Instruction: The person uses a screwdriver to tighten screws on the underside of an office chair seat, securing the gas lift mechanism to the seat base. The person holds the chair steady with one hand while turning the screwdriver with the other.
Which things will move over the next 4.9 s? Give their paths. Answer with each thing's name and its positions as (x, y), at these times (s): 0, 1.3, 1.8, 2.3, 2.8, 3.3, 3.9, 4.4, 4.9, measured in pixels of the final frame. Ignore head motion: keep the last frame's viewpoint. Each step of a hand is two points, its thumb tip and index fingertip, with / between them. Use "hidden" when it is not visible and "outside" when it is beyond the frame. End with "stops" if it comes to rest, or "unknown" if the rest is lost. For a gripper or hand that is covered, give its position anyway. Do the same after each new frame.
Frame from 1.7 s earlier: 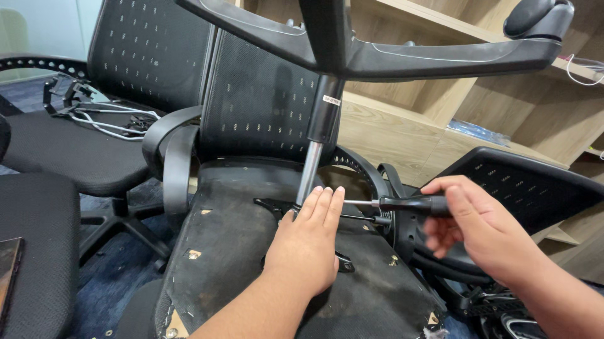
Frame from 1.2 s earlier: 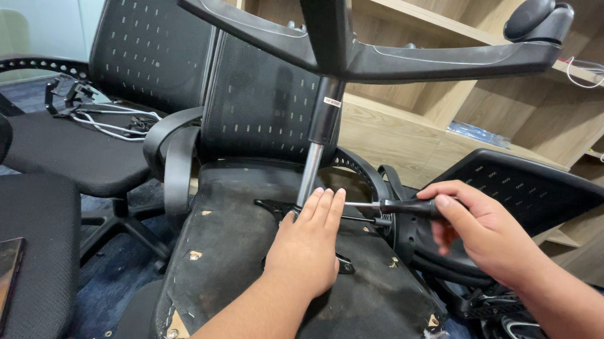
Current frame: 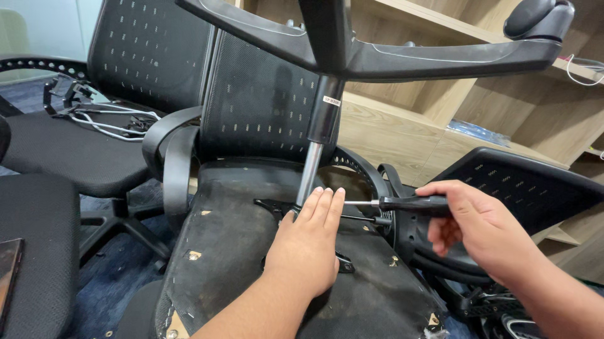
right hand: (446, 195)/(428, 191) (443, 199)/(425, 196) (440, 201)/(424, 195) (442, 209)/(430, 194) (441, 219)/(432, 193) (442, 218)/(428, 196) (451, 194)/(428, 193) (444, 195)/(426, 192) (443, 200)/(429, 192)

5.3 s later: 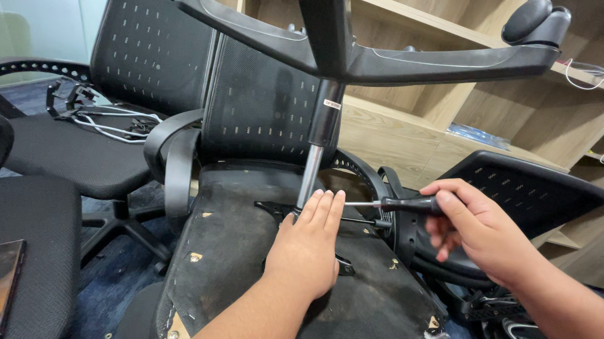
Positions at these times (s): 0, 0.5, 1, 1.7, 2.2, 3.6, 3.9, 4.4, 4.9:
right hand: (439, 196)/(427, 193) (445, 201)/(434, 188) (442, 213)/(436, 189) (453, 195)/(429, 196) (450, 192)/(426, 194) (441, 200)/(428, 195) (446, 215)/(434, 197) (448, 211)/(431, 195) (452, 191)/(427, 191)

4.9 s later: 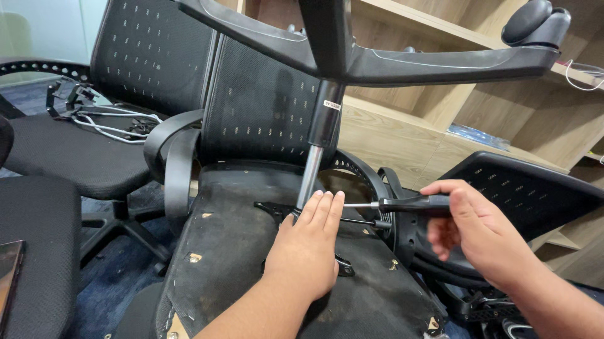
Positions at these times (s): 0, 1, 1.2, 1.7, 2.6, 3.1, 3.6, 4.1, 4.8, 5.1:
black-handled screwdriver: (403, 205) (405, 201) (407, 197) (406, 195) (407, 198) (407, 194) stops
left hand: (332, 260)/(337, 192) (329, 257)/(336, 190) (331, 256)/(336, 189) (332, 257)/(336, 188) (333, 255)/(337, 187) (335, 254)/(336, 185) (332, 253)/(335, 185) (327, 245)/(335, 183) stops
right hand: (452, 192)/(427, 192) (448, 193)/(430, 190) (446, 200)/(439, 185) (451, 203)/(443, 179) (442, 196)/(431, 188) (447, 199)/(443, 182) (445, 204)/(444, 179) (441, 208)/(445, 182) (453, 190)/(437, 184) (453, 195)/(441, 178)

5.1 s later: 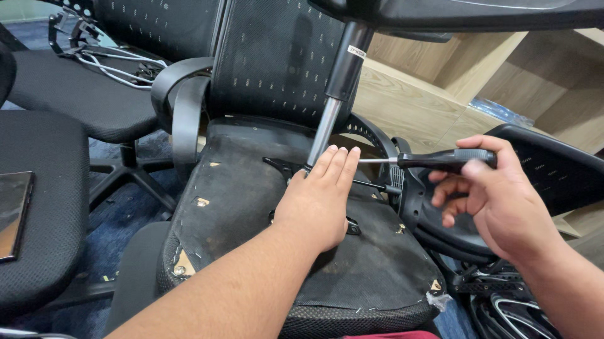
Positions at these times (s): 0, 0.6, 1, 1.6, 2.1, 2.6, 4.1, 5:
right hand: (475, 166)/(465, 148) (474, 161)/(455, 153) (484, 150)/(448, 154) (476, 159)/(449, 155) (463, 163)/(444, 157) (467, 169)/(458, 157) (469, 165)/(458, 150) (481, 151)/(452, 157)

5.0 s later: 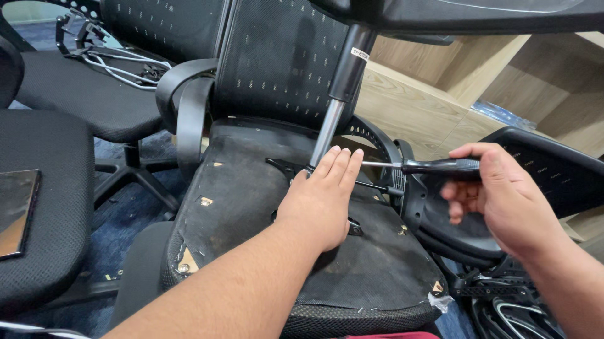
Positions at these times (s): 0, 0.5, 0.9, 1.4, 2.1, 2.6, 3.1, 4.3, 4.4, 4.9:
right hand: (484, 153)/(455, 159) (492, 153)/(463, 153) (483, 162)/(466, 154) (487, 157)/(458, 156) (477, 179)/(476, 154) (484, 161)/(465, 155) (483, 158)/(461, 158) (492, 153)/(464, 154) (481, 157)/(457, 158) (475, 171)/(470, 151)

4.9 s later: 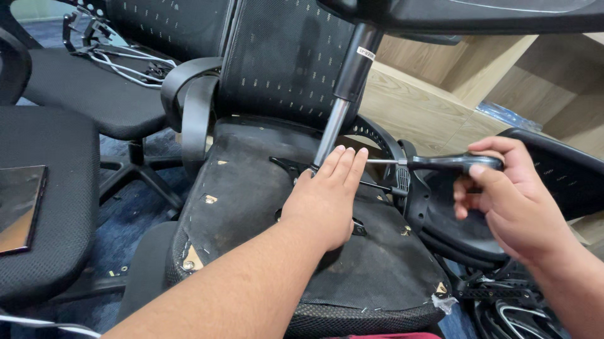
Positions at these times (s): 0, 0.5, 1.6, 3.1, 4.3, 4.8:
right hand: (480, 170)/(476, 150) (482, 172)/(475, 147) (486, 153)/(454, 158) (478, 168)/(471, 141) (483, 158)/(456, 159) (480, 159)/(459, 161)

